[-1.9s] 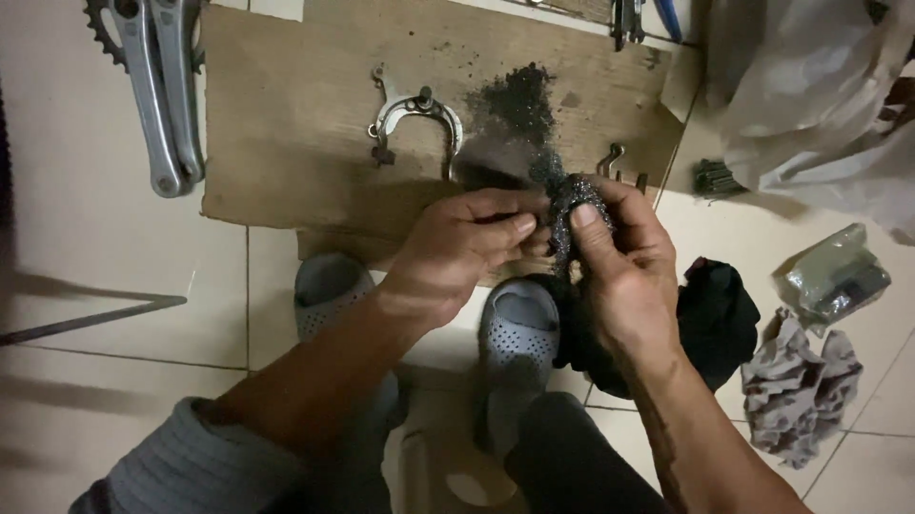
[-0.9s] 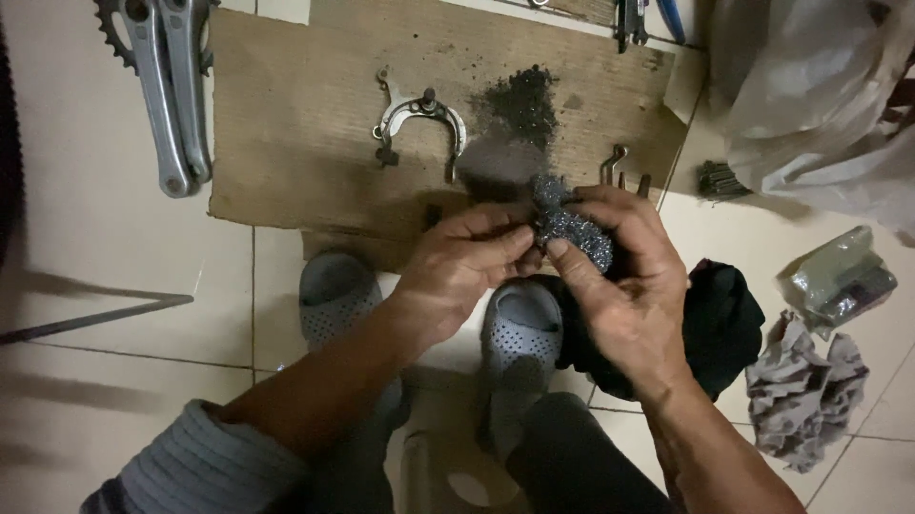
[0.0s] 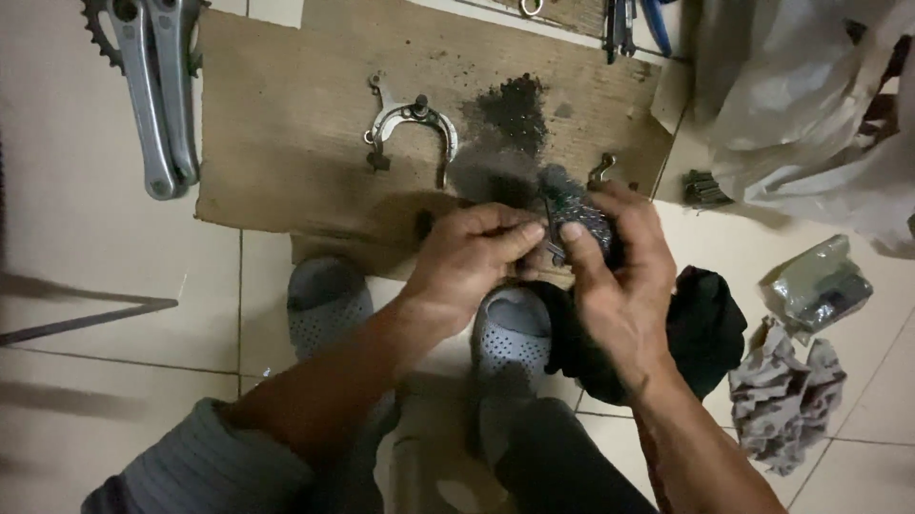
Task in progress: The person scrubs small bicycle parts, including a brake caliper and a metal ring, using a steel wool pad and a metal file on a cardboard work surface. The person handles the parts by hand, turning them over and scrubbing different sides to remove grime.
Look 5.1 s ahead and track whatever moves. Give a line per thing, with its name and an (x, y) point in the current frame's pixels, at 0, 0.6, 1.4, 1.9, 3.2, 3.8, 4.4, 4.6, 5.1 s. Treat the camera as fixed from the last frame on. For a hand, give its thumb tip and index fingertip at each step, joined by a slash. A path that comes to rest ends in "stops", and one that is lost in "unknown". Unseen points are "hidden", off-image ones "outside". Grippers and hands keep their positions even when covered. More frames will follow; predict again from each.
steel wool pad: (576, 214) (552, 224) (573, 198) (570, 199) (570, 202) (564, 204) (574, 203) (580, 207) (564, 214)
small metal ring: (546, 228) (542, 219) (537, 207) (526, 202) hidden hidden hidden hidden hidden
left hand: (544, 223)/(544, 227) (525, 222)/(527, 215) (529, 206)/(531, 207) (518, 198)/(527, 193) (529, 208)/(527, 188) (530, 193)/(533, 173) (532, 223)/(532, 194) (532, 219)/(531, 197) (531, 205)/(528, 190)
right hand: (571, 223)/(590, 200) (539, 235)/(556, 206) (555, 203)/(578, 177) (562, 197)/(568, 173) (553, 205)/(574, 185) (549, 206)/(561, 179) (552, 206)/(574, 180) (561, 205)/(583, 181) (550, 216)/(556, 186)

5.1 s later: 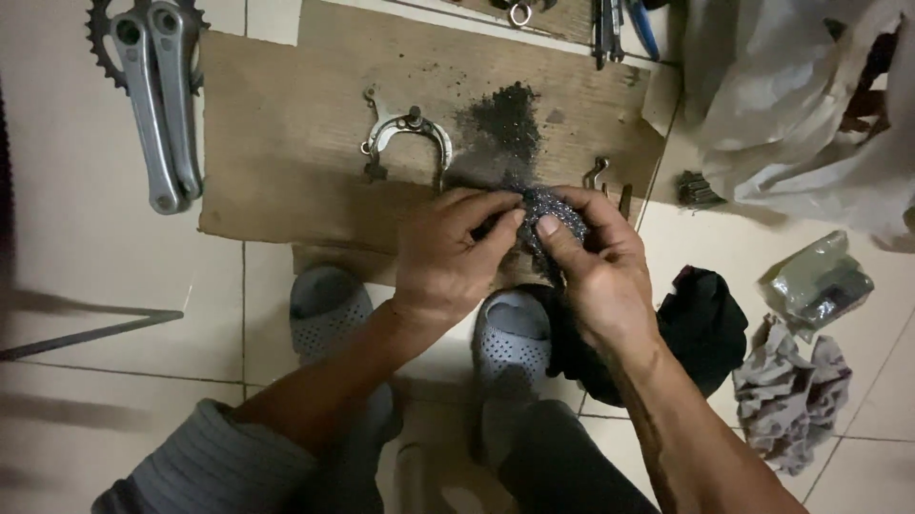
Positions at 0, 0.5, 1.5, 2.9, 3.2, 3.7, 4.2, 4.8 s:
left hand: (519, 212)/(517, 197) (510, 234)/(520, 211) (517, 219)/(523, 202) (512, 207)/(517, 215) (511, 210)/(524, 214) (515, 223)/(521, 220) (507, 212)/(520, 210) (507, 219)/(506, 224)
right hand: (539, 222)/(545, 192) (544, 214)/(552, 187) (553, 215)/(559, 193) (549, 221)/(560, 188) (554, 212)/(567, 187) (539, 234)/(559, 207) (548, 221)/(561, 192) (539, 229)/(545, 197)

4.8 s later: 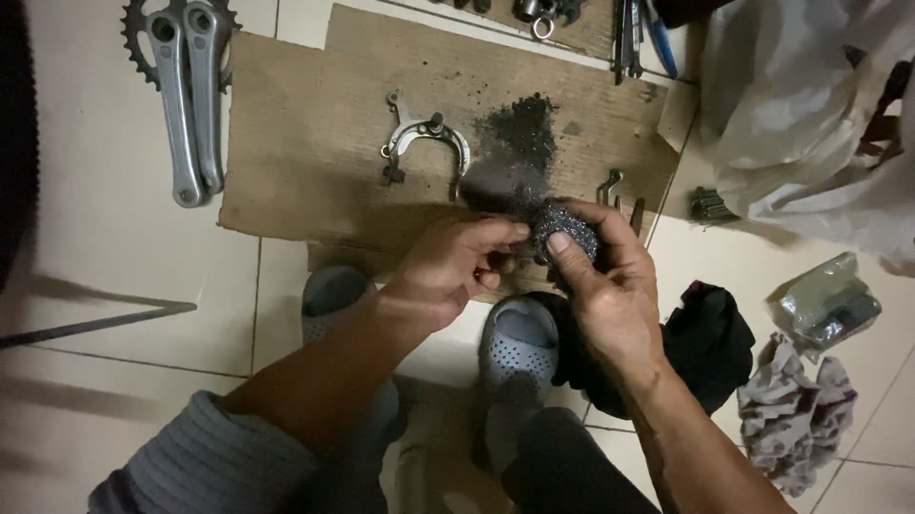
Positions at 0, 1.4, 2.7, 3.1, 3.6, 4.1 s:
steel wool pad: (563, 231) (560, 273) (559, 285) stops
small metal ring: (532, 234) (497, 244) stops
dark brake pad: hidden hidden (428, 234) (431, 229) (460, 250) (477, 248)
left hand: (523, 226)/(522, 231) (500, 247)/(490, 259) (456, 263)/(451, 268) (432, 246)/(437, 213) (471, 258)/(462, 235) (486, 258)/(484, 228)
right hand: (556, 237)/(563, 206) (549, 302)/(562, 272) (485, 296)/(486, 289) (481, 275)/(481, 269) (492, 261)/(495, 254) (502, 257)/(501, 247)

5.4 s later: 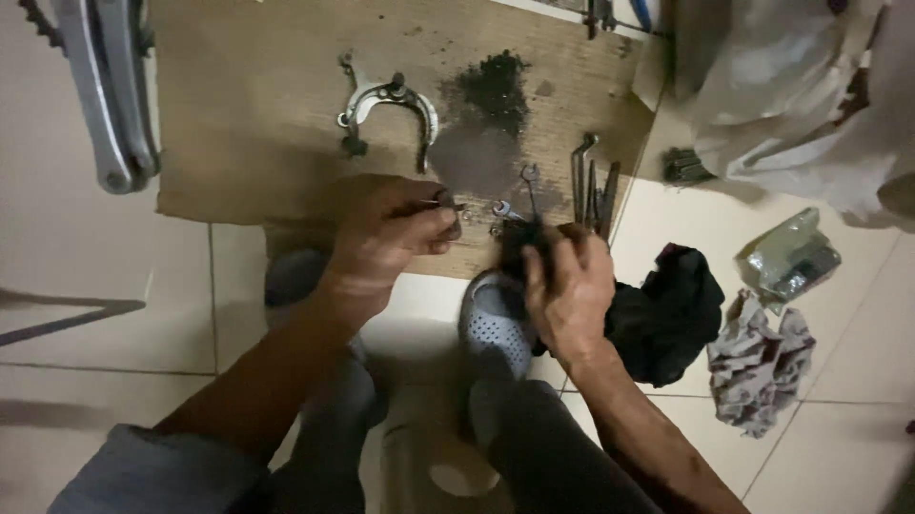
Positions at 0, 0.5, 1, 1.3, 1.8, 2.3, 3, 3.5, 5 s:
dark brake pad: (448, 211) (448, 212) (447, 215) (445, 217) (446, 203) (457, 189) (452, 191) (455, 206) (470, 207)
flat metal file: (608, 203) (610, 207) (608, 209) (608, 211) (610, 225) (485, 214) (488, 221) (496, 194) (507, 189)
left hand: (453, 210)/(456, 208) (453, 213)/(452, 208) (453, 215)/(452, 215) (451, 218)/(449, 215) (453, 199)/(453, 207) (465, 191)/(454, 189) (461, 190)/(456, 208) (469, 205)/(466, 192) (479, 212)/(472, 188)
right hand: (529, 245)/(543, 231) (599, 234)/(615, 233) (604, 237)/(609, 232) (605, 237)/(607, 229) (611, 240)/(623, 216) (505, 261)/(501, 223) (506, 257)/(497, 224) (509, 234)/(503, 202) (508, 229)/(515, 193)

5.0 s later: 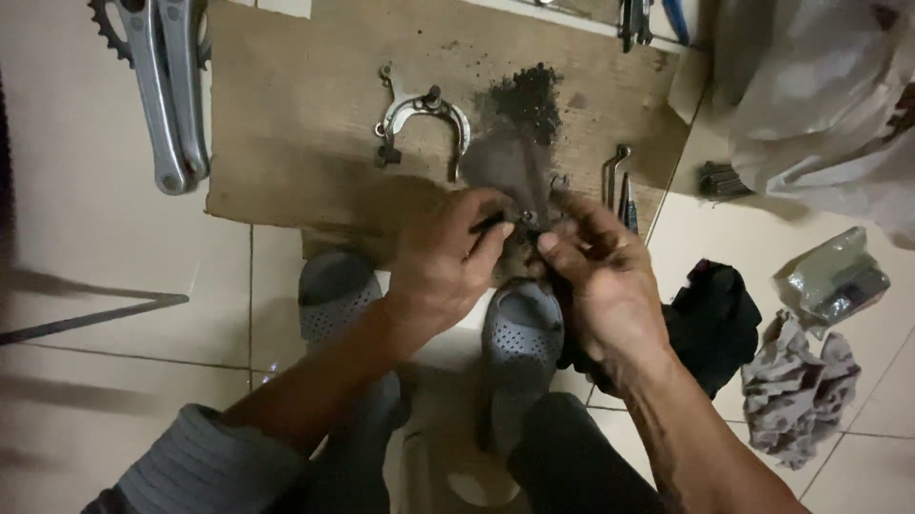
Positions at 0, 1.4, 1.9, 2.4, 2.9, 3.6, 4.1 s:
steel wool pad: (563, 262) (563, 262) (563, 262) (563, 262) (563, 262) (551, 265) (539, 260)
dark brake pad: (505, 217) (506, 215) (508, 208) (518, 215) (504, 211) (498, 224) (503, 243)
flat metal file: (540, 200) (545, 192) (529, 218) (538, 206) (633, 204) (630, 211) (630, 211)
left hand: (512, 221)/(507, 198) (517, 215)/(521, 221) (517, 211)/(515, 217) (532, 227)/(520, 210) (507, 231)/(509, 236) (501, 225)/(501, 223) (516, 251)/(517, 264)
right hand: (541, 240)/(548, 204) (561, 235)/(558, 207) (541, 256)/(543, 230) (538, 255)/(539, 235) (642, 225)/(646, 213) (554, 298)/(572, 255) (579, 275)/(546, 235)

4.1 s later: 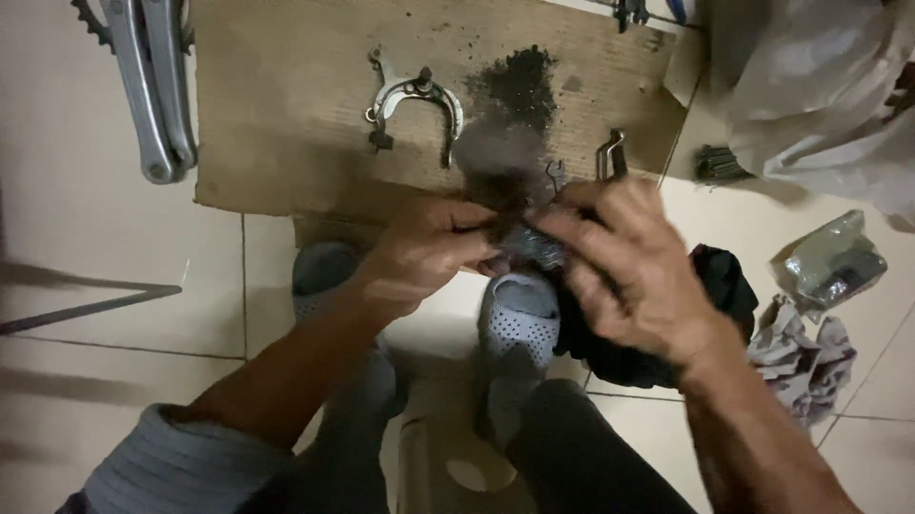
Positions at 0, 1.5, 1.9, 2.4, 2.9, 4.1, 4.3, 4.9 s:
steel wool pad: (535, 244) (585, 218) (605, 196) (583, 226) (545, 220) (584, 250) (539, 257) (554, 220)
dark brake pad: (499, 228) (518, 226) (522, 220) (523, 221) (506, 212) (543, 250) (523, 241) (513, 204)
left hand: (512, 237)/(513, 250) (511, 230)/(514, 222) (514, 228)/(527, 224) (516, 227)/(527, 222) (509, 228)/(518, 187) (514, 256)/(548, 238) (525, 255)/(523, 250) (509, 215)/(515, 185)
right hand: (576, 259)/(542, 219) (545, 233)/(561, 215) (572, 196)/(590, 176) (553, 233)/(561, 215) (534, 236)/(540, 198) (556, 258)/(549, 240) (546, 264)/(538, 248) (541, 224)/(539, 201)

